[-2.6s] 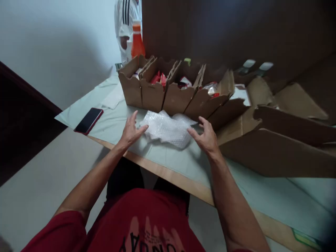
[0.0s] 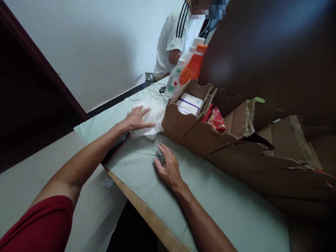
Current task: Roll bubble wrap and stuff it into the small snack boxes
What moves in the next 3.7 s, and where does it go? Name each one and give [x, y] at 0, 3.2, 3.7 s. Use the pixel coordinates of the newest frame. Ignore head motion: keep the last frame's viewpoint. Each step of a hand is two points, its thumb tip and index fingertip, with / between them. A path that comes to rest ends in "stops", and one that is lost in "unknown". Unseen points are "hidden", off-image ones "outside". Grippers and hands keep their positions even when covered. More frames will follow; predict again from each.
left hand: [152, 127]/[148, 110] outside outside

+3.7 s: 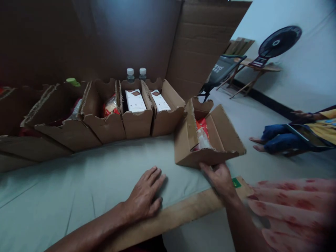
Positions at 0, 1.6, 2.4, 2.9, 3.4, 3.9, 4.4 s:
cardboard box with red snack packets: [205, 138] [191, 100] stops
left hand: [159, 198]/[166, 176] [161, 203]/[165, 183] [160, 202]/[163, 184] [161, 203]/[165, 185] [114, 174]/[121, 163] [96, 177]/[102, 166] [101, 181]/[108, 170]
right hand: [199, 160]/[202, 153] [206, 120]/[206, 114] [171, 112]/[168, 110] [180, 111]/[176, 102] [142, 118]/[139, 119] [111, 118]/[111, 120] [86, 120]/[65, 108]

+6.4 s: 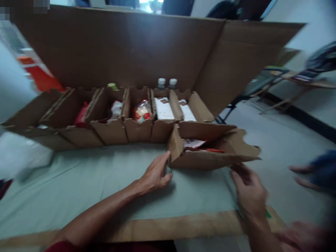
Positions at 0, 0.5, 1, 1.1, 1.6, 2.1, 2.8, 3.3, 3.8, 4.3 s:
pile of bubble wrap: [22, 154] [22, 154] [22, 154] [22, 154] [19, 146] [13, 147] [17, 152] stops
long bubble wrap strip: hidden hidden hidden hidden [45, 151] [44, 163] [115, 185] [136, 198] [131, 190] [131, 190]
left hand: [169, 175]/[171, 152] [69, 198]/[80, 184] outside outside [13, 163]/[21, 147] [8, 169]/[11, 148] [74, 204]/[71, 177] [84, 197]/[90, 193] [147, 181]/[150, 158] [173, 171]/[171, 144]
right hand: [235, 173]/[239, 166] [107, 216]/[96, 215] [92, 190]/[87, 187] [71, 178]/[67, 177] [32, 152]/[28, 150] [32, 147]/[25, 138] [117, 182]/[110, 182] [170, 179]/[167, 176] [218, 174]/[227, 166] [225, 167]/[234, 159]

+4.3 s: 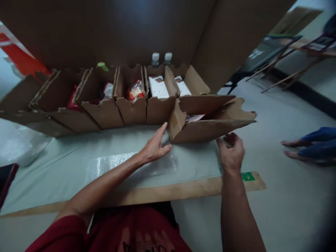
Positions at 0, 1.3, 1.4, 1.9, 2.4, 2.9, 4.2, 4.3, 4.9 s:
long bubble wrap strip: [131, 167] [135, 171] [138, 175] [130, 179] [132, 155] [130, 153] [68, 150] stops
short bubble wrap strip: hidden hidden hidden hidden hidden hidden hidden outside [110, 164]
left hand: [168, 147]/[166, 123] [85, 169]/[87, 166] [90, 159]/[93, 152] [114, 186]/[123, 171] [121, 169]/[121, 152] [118, 175]/[116, 157] [4, 145]/[12, 141] outside [122, 197]/[124, 195]
right hand: [218, 140]/[227, 133] [165, 171]/[168, 165] [164, 183]/[172, 165] [138, 219]/[135, 211] [144, 182]/[144, 170] [140, 177]/[136, 175] [97, 175]/[98, 173] [94, 175]/[98, 173] [125, 165]/[127, 158]

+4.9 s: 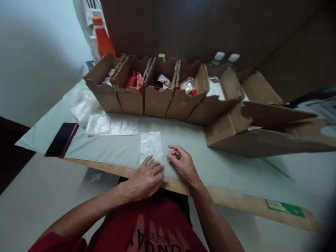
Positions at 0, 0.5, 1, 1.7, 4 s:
short bubble wrap strip: [152, 148] [156, 154] [154, 153] [157, 161] hidden
left hand: [159, 180]/[161, 179] [147, 170]/[152, 164] [145, 167]/[148, 157] [146, 168]/[153, 161] [232, 142]/[240, 121]
right hand: [167, 153]/[167, 147] [160, 174]/[157, 162] [160, 172]/[154, 168] [163, 171]/[158, 164] outside

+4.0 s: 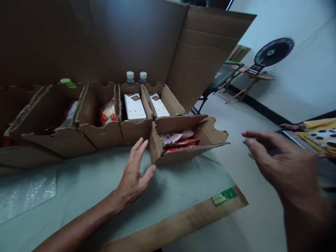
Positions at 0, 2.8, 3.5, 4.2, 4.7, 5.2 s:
cardboard box with red snack packets: [185, 141] [193, 111] [183, 104] stops
cardboard box with white carton: [163, 103] [163, 103] [180, 147] [161, 160] [144, 148] [144, 148]
left hand: [153, 164]/[150, 141] [134, 200]/[141, 180] [128, 198]/[129, 177] [125, 189]/[122, 167] [93, 206]/[96, 183] outside
right hand: [236, 137]/[236, 129] [182, 130]/[199, 120] [203, 175]/[199, 169] [172, 176]/[177, 165] [137, 196]/[137, 183] [48, 187]/[49, 190]

